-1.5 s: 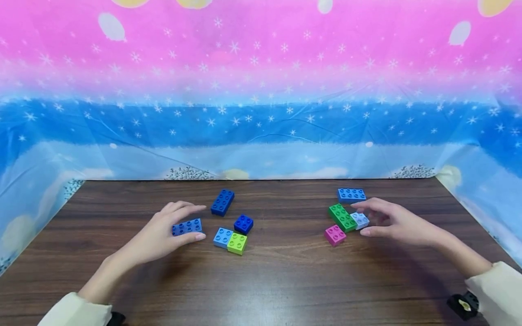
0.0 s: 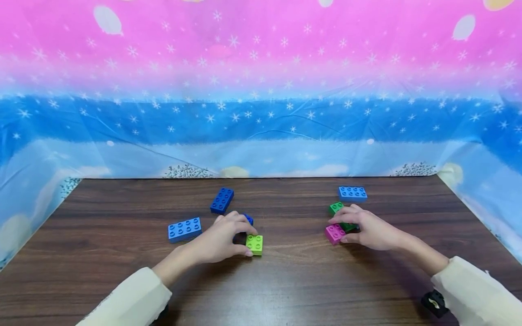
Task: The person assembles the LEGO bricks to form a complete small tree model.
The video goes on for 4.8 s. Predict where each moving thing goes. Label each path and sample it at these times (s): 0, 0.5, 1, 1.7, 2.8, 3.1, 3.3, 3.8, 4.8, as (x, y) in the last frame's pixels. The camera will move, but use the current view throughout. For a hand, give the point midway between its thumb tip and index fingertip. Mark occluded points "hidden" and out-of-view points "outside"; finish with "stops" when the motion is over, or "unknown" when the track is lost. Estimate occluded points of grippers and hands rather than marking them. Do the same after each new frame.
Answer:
lime green square brick: (254, 244) (278, 249) (279, 248) (281, 251) (283, 255) stops
pink square brick: (335, 233) (335, 232) (333, 229) (288, 238) (283, 241) stops
left hand: (251, 241) (274, 245) (271, 245) (272, 245) (275, 241) stops
right hand: (326, 228) (325, 229) (323, 226) (282, 235) (277, 240) (277, 239) (278, 238) (280, 240) (293, 232)

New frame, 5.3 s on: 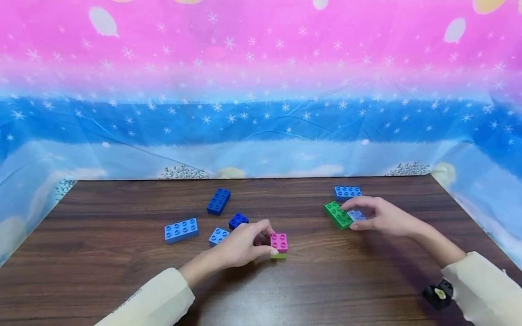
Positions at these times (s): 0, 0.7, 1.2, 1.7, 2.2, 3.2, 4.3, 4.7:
pale blue-white square brick: (356, 216) (357, 218) (360, 220) (345, 216) (307, 232) (280, 238) stops
right hand: (335, 215) (345, 216) (348, 218) (335, 215) (299, 229) (273, 236) (272, 236) (279, 234)

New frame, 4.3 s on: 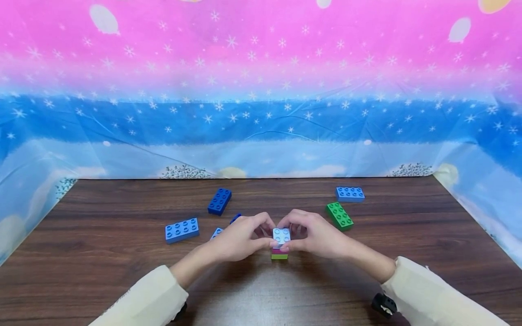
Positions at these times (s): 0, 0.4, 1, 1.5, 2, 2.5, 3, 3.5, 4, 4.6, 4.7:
right hand: (273, 236) (280, 234) (281, 235) (282, 236) (283, 235) (302, 213) (324, 205) (327, 208) (326, 211) stops

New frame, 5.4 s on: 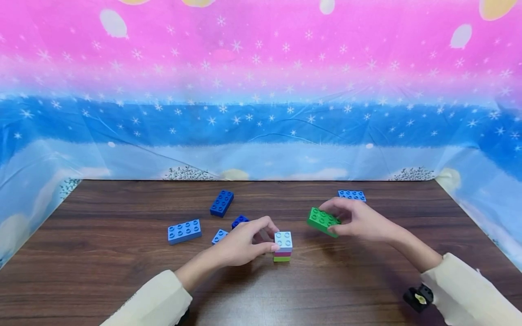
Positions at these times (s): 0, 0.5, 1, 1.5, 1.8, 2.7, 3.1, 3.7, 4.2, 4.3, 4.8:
long green brick: (324, 222) (304, 234) stops
long light blue brick: (184, 231) (184, 231) (184, 231) (184, 231) (184, 231) (184, 231) (186, 229) (185, 230) (210, 224) (219, 225) (250, 231)
left hand: (273, 237) (273, 237) (273, 237) (273, 237) (273, 237) (213, 219) (192, 225) (191, 226) (216, 221) (223, 222) (253, 228)
right hand: (316, 218) (297, 230) (294, 231) stops

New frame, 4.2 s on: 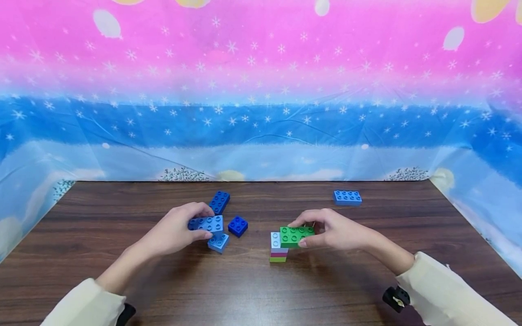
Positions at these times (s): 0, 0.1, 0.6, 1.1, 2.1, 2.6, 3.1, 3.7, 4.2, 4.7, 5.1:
long light blue brick: (206, 225) (215, 226) (246, 232) (262, 237) stops
left hand: (212, 222) (219, 223) (249, 229) (264, 233) (266, 232) (266, 233) (265, 232) (239, 210) (216, 200) (218, 200) (214, 200)

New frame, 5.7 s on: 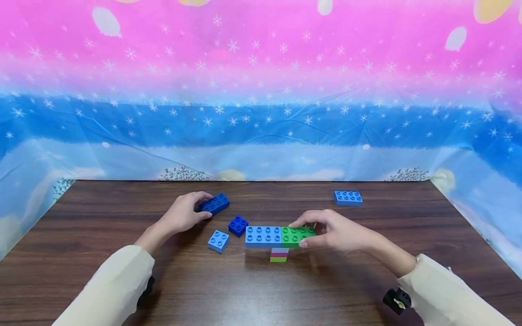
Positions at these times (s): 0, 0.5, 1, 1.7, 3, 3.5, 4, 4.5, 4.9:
long dark blue brick: (215, 205) (228, 197) (260, 215) (280, 231) (275, 232) stops
left hand: (210, 202) (220, 195) (250, 210) (268, 225) stops

